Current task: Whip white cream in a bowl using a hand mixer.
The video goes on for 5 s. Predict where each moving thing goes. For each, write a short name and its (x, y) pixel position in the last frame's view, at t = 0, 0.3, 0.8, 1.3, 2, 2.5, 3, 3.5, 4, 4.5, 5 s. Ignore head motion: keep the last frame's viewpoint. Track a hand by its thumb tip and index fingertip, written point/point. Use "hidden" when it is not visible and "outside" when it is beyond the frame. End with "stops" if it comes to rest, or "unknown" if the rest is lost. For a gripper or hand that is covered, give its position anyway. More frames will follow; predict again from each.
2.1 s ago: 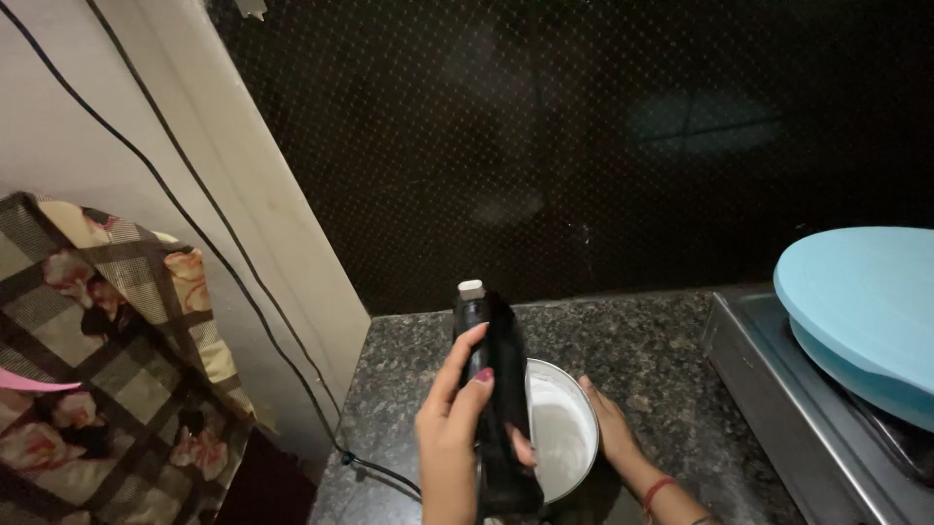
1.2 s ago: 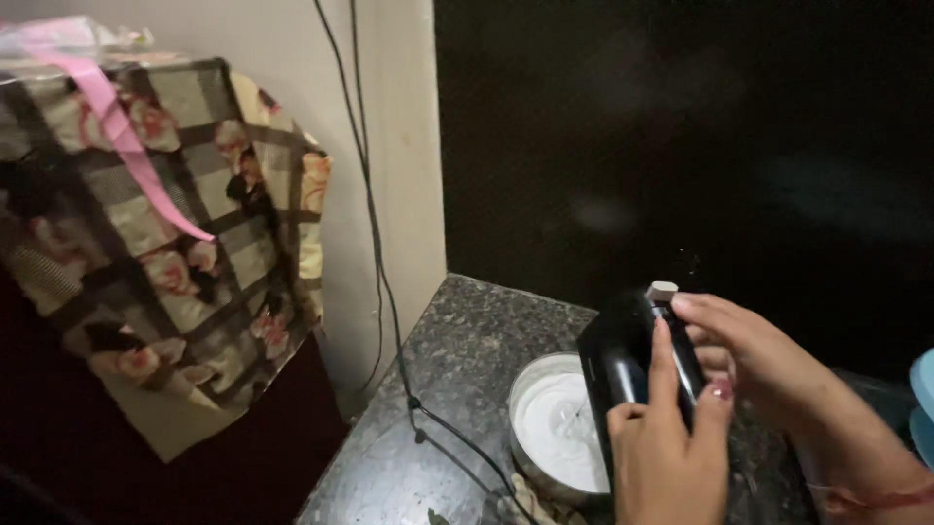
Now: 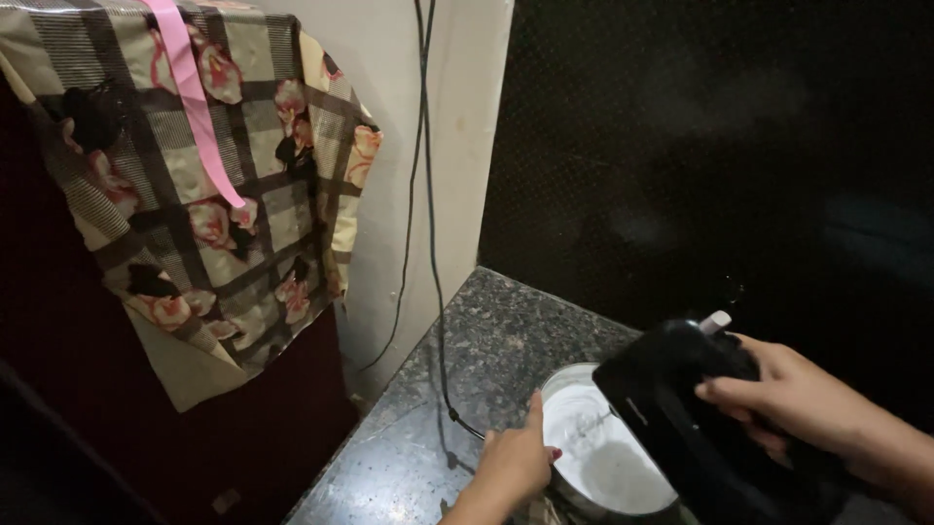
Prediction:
black electric hand mixer: (708, 423) (726, 421) (728, 425) (742, 431) (719, 410) (751, 441) (741, 443) (709, 407) (756, 440) (712, 409) (716, 417)
left hand: (556, 455)/(528, 394) (555, 455)/(527, 395) (573, 482)/(528, 402) (585, 478)/(539, 400) (567, 464)/(542, 397) (549, 433)/(537, 380) (542, 402)/(537, 348) (545, 439)/(536, 383) (531, 400)/(528, 362) (528, 437)/(532, 382) (532, 436)/(531, 378)
right hand: (712, 389)/(722, 376) (722, 387)/(723, 365) (739, 412)/(728, 369) (757, 413)/(746, 379) (737, 411)/(730, 369) (772, 430)/(764, 375) (768, 437)/(747, 405) (722, 396)/(719, 365) (778, 431)/(761, 388) (723, 385)/(725, 367) (730, 393)/(725, 376)

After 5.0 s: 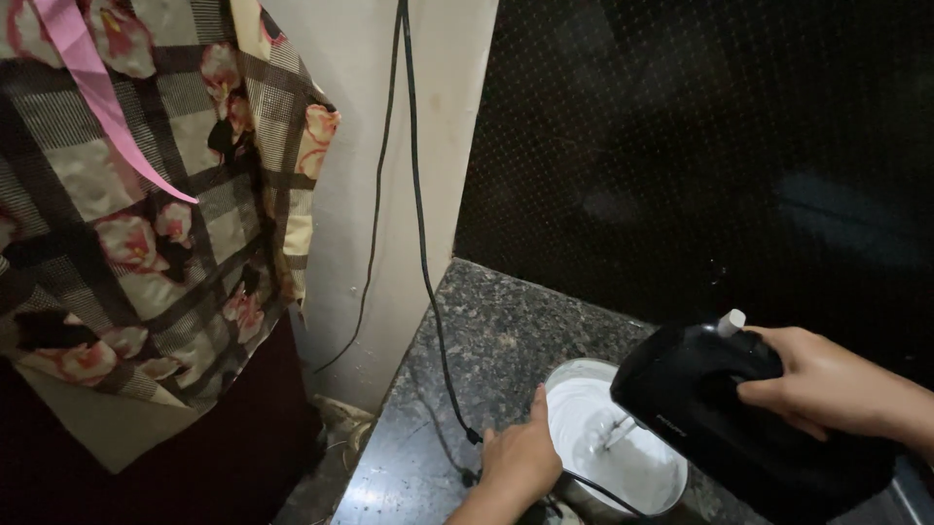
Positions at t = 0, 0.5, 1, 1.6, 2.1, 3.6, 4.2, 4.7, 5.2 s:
black electric hand mixer: (737, 419) (771, 435) (726, 408) (763, 435) (715, 406) (752, 423) (765, 444) (736, 444) (777, 474)
left hand: (543, 451)/(531, 385) (549, 454)/(529, 389) (554, 461)/(532, 390) (532, 413)/(530, 372) (559, 459)/(528, 399) (543, 456)/(529, 388) (604, 501)/(530, 394) outside/(530, 398) outside/(527, 401)
right hand: (752, 394)/(740, 374) (789, 417)/(781, 393) (729, 379)/(741, 373) (784, 421)/(755, 373) (724, 386)/(719, 359) (751, 389)/(748, 363) (757, 407)/(762, 387) (733, 407)/(744, 401) (780, 438)/(792, 431)

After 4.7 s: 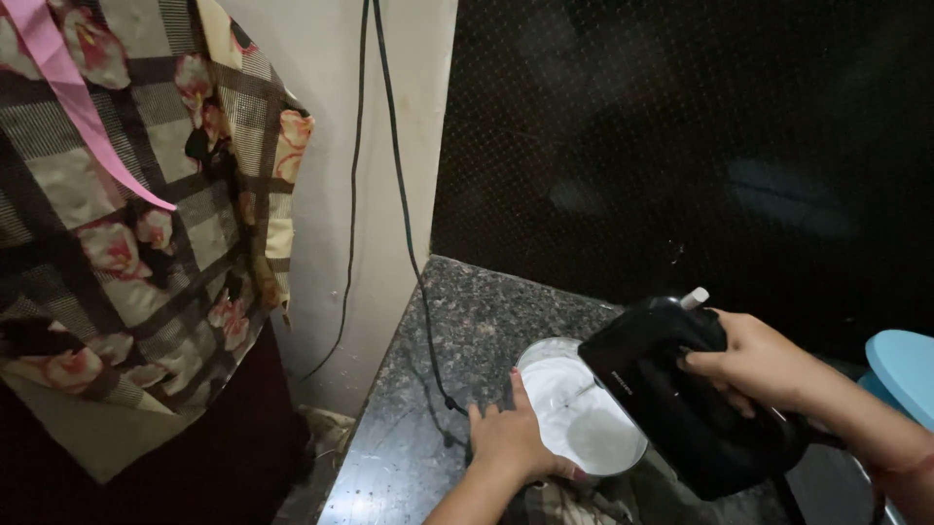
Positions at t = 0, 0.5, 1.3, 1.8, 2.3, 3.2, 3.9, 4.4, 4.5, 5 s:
black electric hand mixer: (684, 392) (723, 417) (680, 397) (699, 412) (734, 436) (681, 404) (750, 438) (705, 420) (694, 412) (701, 416)
left hand: (583, 484)/(503, 372) (585, 487)/(502, 375) (583, 486)/(503, 374) (585, 485)/(504, 372) (584, 482)/(502, 371) (589, 484)/(505, 373) (591, 485)/(505, 371) (591, 482)/(505, 371) (588, 484)/(505, 375) (559, 471)/(505, 357)
right hand: (680, 360)/(690, 354) (724, 385)/(734, 379) (689, 366)/(703, 372) (707, 383)/(721, 389) (747, 407)/(762, 412) (693, 381)/(708, 382) (766, 423)/(781, 421) (719, 400)/(736, 405) (706, 395)/(724, 402) (714, 402)/(730, 402)

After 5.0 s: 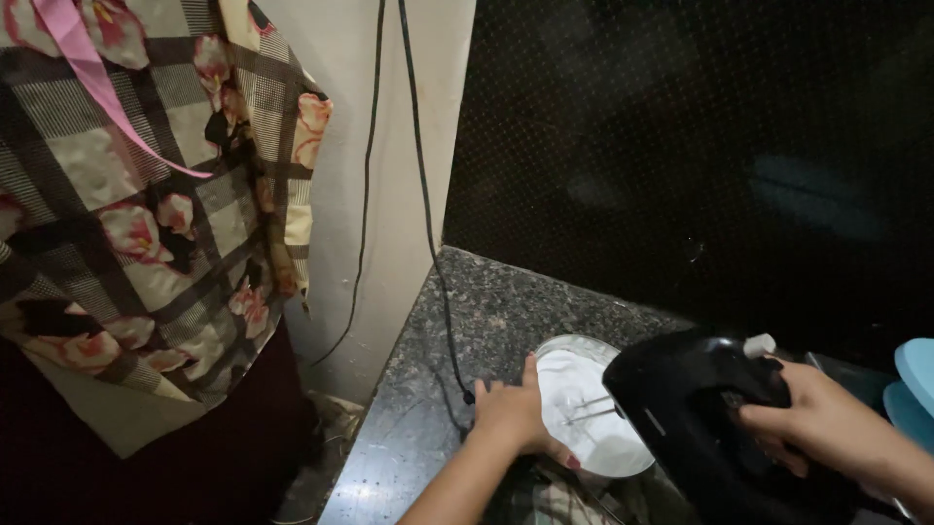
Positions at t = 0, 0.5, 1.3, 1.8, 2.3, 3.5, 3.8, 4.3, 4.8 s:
black electric hand mixer: (722, 424) (752, 411) (717, 395) (716, 379) (682, 385) (685, 386) (719, 401) (715, 395) (671, 377)
left hand: (573, 471)/(520, 353) (526, 414)/(523, 354) (516, 369)/(513, 327) (506, 401)/(503, 373) (513, 406)/(505, 357) (517, 416)/(508, 361) (518, 415)/(509, 362) (569, 464)/(510, 364) (576, 470)/(509, 362)
right hand: (737, 410)/(754, 411) (768, 391)/(768, 369) (723, 372)/(713, 345) (723, 361)/(717, 334) (685, 358)/(675, 333) (694, 292)/(699, 349) (741, 316)/(744, 363) (699, 331)/(721, 349) (657, 314)/(678, 331)

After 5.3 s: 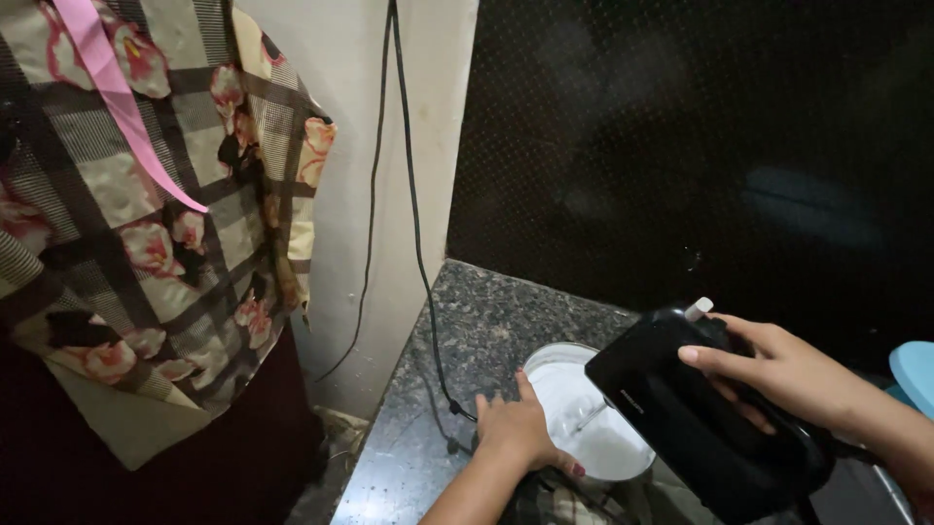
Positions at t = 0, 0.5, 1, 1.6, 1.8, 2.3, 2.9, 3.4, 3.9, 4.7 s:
black electric hand mixer: (700, 413) (742, 429) (703, 383) (729, 404) (698, 384) (723, 396) (710, 392) (726, 407) (702, 392) (647, 367)
left hand: (581, 480)/(510, 370) (583, 482)/(512, 372) (583, 481)/(517, 371) (585, 482)/(514, 372) (584, 480)/(515, 370) (582, 480)/(513, 371) (582, 482)/(514, 370) (586, 479)/(514, 373) (712, 419)/(649, 354) (687, 374)/(666, 310)
right hand: (676, 346)/(697, 357) (732, 368)/(747, 372) (694, 317)/(715, 343) (700, 353)/(704, 323) (674, 347)/(690, 319) (680, 350)/(698, 327) (680, 344)/(688, 320) (700, 342)/(708, 338) (716, 326)/(699, 318) (724, 385)/(683, 381)

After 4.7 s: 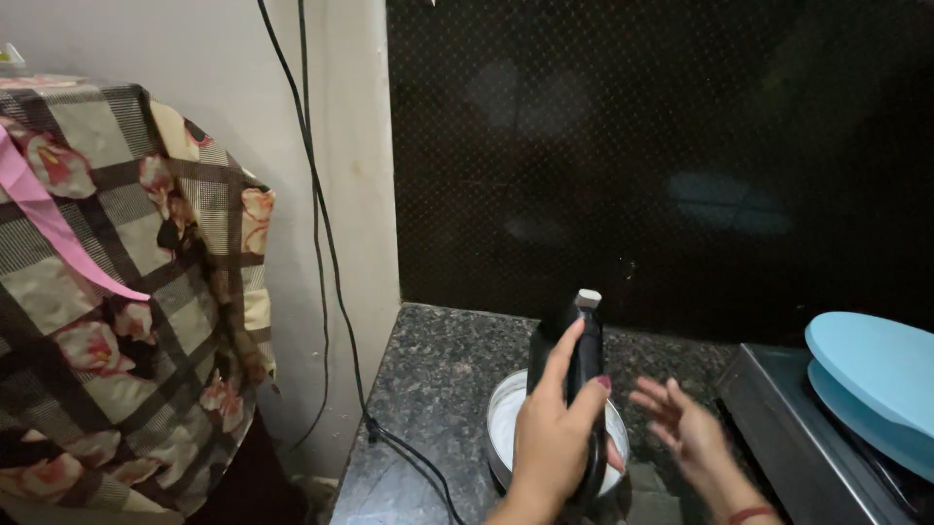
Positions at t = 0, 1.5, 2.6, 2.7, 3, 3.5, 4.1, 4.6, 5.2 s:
black electric hand mixer: (569, 382) (550, 411) (606, 414) (593, 420) (544, 417) (545, 395) (604, 408) (576, 428) (545, 398)
left hand: (602, 384)/(580, 324) (532, 424)/(525, 365) (592, 411)/(571, 354) (581, 418)/(557, 361) (525, 424)/(511, 364) (533, 381)/(523, 331) (593, 405)/(574, 351) (554, 445)/(547, 378) (522, 379)/(514, 337)
right hand: (670, 378)/(636, 380) (625, 478)/(626, 463) (610, 474)/(618, 453) (608, 474)/(617, 452) (609, 476)/(616, 454) (606, 479)/(610, 454) (608, 476)/(616, 452) (606, 475)/(612, 460) (606, 479)/(610, 462)

